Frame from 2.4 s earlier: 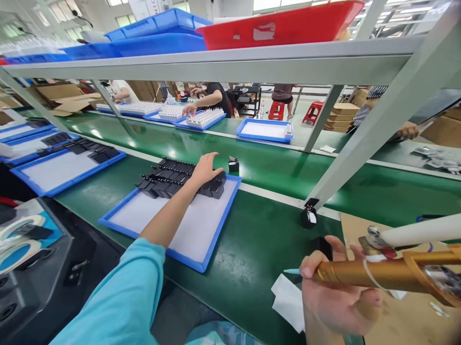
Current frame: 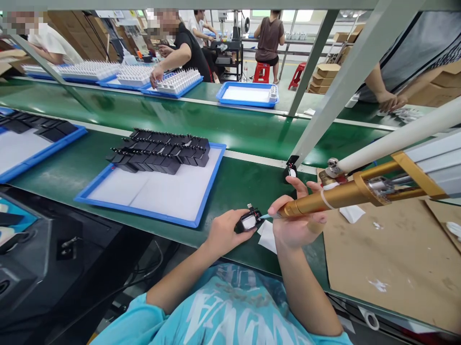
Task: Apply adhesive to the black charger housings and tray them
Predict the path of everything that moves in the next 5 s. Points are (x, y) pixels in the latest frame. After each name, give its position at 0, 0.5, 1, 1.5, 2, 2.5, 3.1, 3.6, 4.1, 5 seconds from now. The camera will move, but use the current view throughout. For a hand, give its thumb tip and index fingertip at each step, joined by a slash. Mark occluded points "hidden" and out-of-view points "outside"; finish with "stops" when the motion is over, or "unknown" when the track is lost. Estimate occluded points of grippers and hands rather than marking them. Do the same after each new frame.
gold adhesive dispenser: (337, 196) (328, 195) (326, 194) (334, 193) (339, 194) (341, 195) (343, 194) (345, 196) (350, 201) (362, 213)
black charger housing: (249, 221) (254, 221) (251, 219) (240, 215) (245, 216) (244, 217) (238, 214) (207, 182) (202, 156) (201, 158)
black charger housing: hidden hidden hidden hidden hidden (350, 152) (350, 152) (350, 152) (319, 145) (293, 139)
left hand: (253, 229)/(251, 213) (260, 227)/(258, 212) (257, 226)/(254, 210) (246, 222)/(244, 201) (253, 219)/(255, 211) (254, 220)/(254, 207) (236, 198)/(244, 200) (212, 183)/(208, 169) (210, 162)/(206, 147) (294, 151)/(282, 129)
right hand: (324, 211)/(308, 184) (315, 210)/(299, 182) (320, 213)/(302, 181) (325, 207)/(315, 181) (330, 209)/(318, 186) (332, 209)/(319, 187) (333, 208)/(324, 187) (335, 211)/(329, 185) (339, 216)/(330, 190) (351, 229)/(348, 204)

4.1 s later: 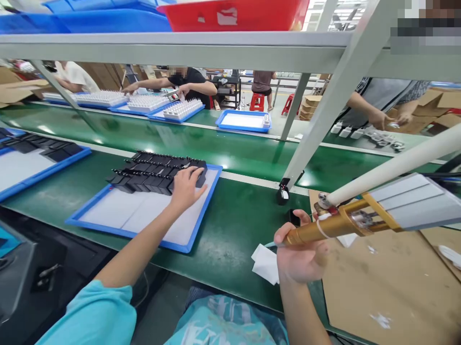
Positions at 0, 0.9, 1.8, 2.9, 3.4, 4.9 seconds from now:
gold adhesive dispenser: (333, 226) (353, 237) (352, 239) (346, 239) (308, 216) (303, 222)
black charger housing: (304, 172) (283, 163) (239, 223) (230, 231) (230, 240) (232, 245)
left hand: (206, 184)/(203, 169) (287, 173)/(275, 152) (237, 229)/(245, 204) (239, 238)/(234, 210) (241, 245)/(236, 233) (251, 248)/(249, 235)
right hand: (325, 241)/(316, 214) (339, 254)/(334, 228) (336, 253)/(334, 227) (327, 252)/(325, 227) (298, 229)/(285, 203) (295, 234)/(276, 211)

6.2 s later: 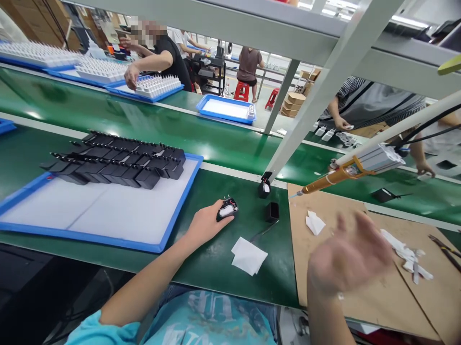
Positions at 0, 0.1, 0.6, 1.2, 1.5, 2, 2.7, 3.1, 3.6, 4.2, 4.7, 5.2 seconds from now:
black charger housing: (227, 210) (225, 213) (227, 213) (233, 221) (234, 222) (242, 239) (242, 239) (231, 222) (233, 220) (232, 217) (230, 222) (231, 223)
black tweezers: (264, 231) (264, 231) (264, 231) (264, 231) (268, 230) (273, 253) (272, 252) (289, 241) (281, 243) (282, 249) (278, 248) (278, 245)
left hand: (229, 217)/(225, 209) (229, 217)/(225, 211) (229, 219)/(225, 212) (237, 230)/(236, 214) (238, 231)/(237, 214) (243, 246)/(249, 230) (245, 250)/(249, 232) (234, 232)/(235, 216) (240, 220)/(242, 214) (233, 220)/(239, 207) (234, 224)/(235, 216) (234, 224)/(234, 217)

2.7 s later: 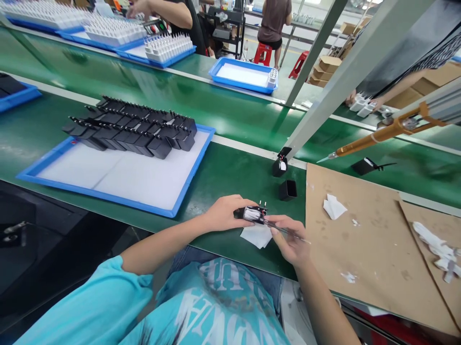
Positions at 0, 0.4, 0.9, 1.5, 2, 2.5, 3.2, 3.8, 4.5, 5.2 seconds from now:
black charger housing: (251, 214) (241, 196) (242, 195) (239, 191) (238, 196) (239, 198) (220, 188) (165, 140) (169, 144) (167, 150)
black charger housing: (364, 166) (364, 166) (364, 166) (364, 166) (364, 166) (364, 166) (364, 166) (364, 166) (364, 166) (216, 150)
black tweezers: (284, 230) (305, 221) (296, 223) (300, 228) (296, 227) (296, 224) (296, 217) (279, 211) (259, 212) (259, 212)
left hand: (253, 225)/(259, 208) (243, 207)/(245, 192) (251, 196)/(253, 190) (243, 194)/(251, 182) (244, 200)/(245, 192) (244, 200)/(245, 193) (216, 184)/(220, 167) (170, 148)/(170, 130) (175, 147)/(176, 148) (188, 164)/(188, 159)
right hand: (272, 230)/(274, 228) (297, 220)/(302, 217) (284, 222)/(288, 217) (281, 225)/(285, 221) (279, 226)/(282, 222) (280, 223)/(283, 218) (287, 216)/(286, 209) (279, 213)/(275, 207) (268, 181)/(260, 172) (235, 161)/(229, 146)

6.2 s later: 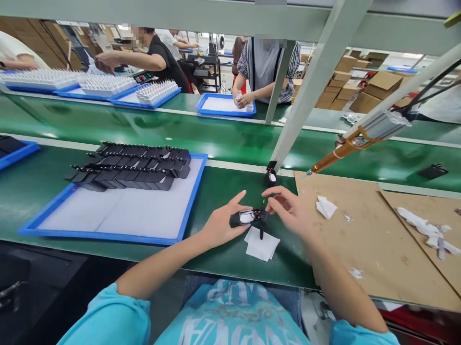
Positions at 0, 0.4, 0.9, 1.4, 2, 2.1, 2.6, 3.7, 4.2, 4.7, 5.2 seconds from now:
black charger housing: (246, 218) (249, 206) (245, 191) (230, 190) (232, 197) (233, 197) (235, 198) (236, 198) stops
black tweezers: (262, 224) (262, 224) (262, 219) (279, 203) (269, 231) (272, 230) (269, 231) (271, 229) (270, 229) (275, 225) (275, 221)
left hand: (247, 226)/(246, 193) (244, 228)/(246, 202) (245, 220)/(243, 206) (242, 220)/(238, 201) (242, 223)/(244, 206) (243, 224)/(245, 207) (242, 226)/(246, 207) (243, 226)/(245, 208) (242, 227)/(246, 209) stops
right hand: (268, 202)/(262, 198) (254, 217)/(249, 209) (269, 215)/(258, 212) (271, 205)/(269, 204) (253, 230)/(253, 227) (256, 228)/(254, 224) (254, 231)/(254, 227) (255, 227)/(255, 224) (255, 228)/(255, 225) (259, 226)/(260, 224) (264, 225)/(264, 224)

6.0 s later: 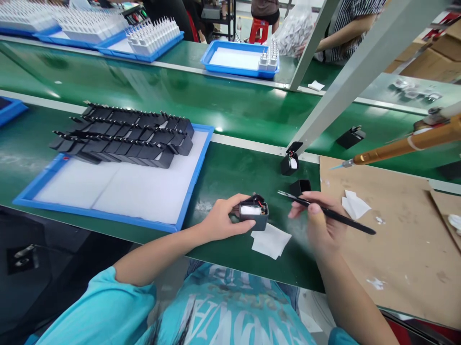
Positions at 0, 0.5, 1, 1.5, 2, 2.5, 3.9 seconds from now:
gold adhesive dispenser: (421, 140) (421, 140) (421, 135) outside (404, 248) (405, 252) (410, 246)
black charger housing: (252, 212) (241, 208) (237, 212) (250, 226) (248, 229) (248, 230) (227, 211)
black tweezers: (326, 212) (272, 210) stops
left hand: (253, 223)/(256, 203) (240, 218)/(243, 197) (240, 221)/(239, 202) (248, 235)/(252, 216) (250, 238)/(251, 219) (249, 240)/(251, 219) (233, 217)/(232, 198)
right hand: (305, 207)/(302, 198) (303, 195)/(296, 184) (390, 145)/(414, 128) (457, 282)/(382, 220) (387, 264)/(331, 207) (393, 271)/(335, 210) (403, 267)/(357, 214)

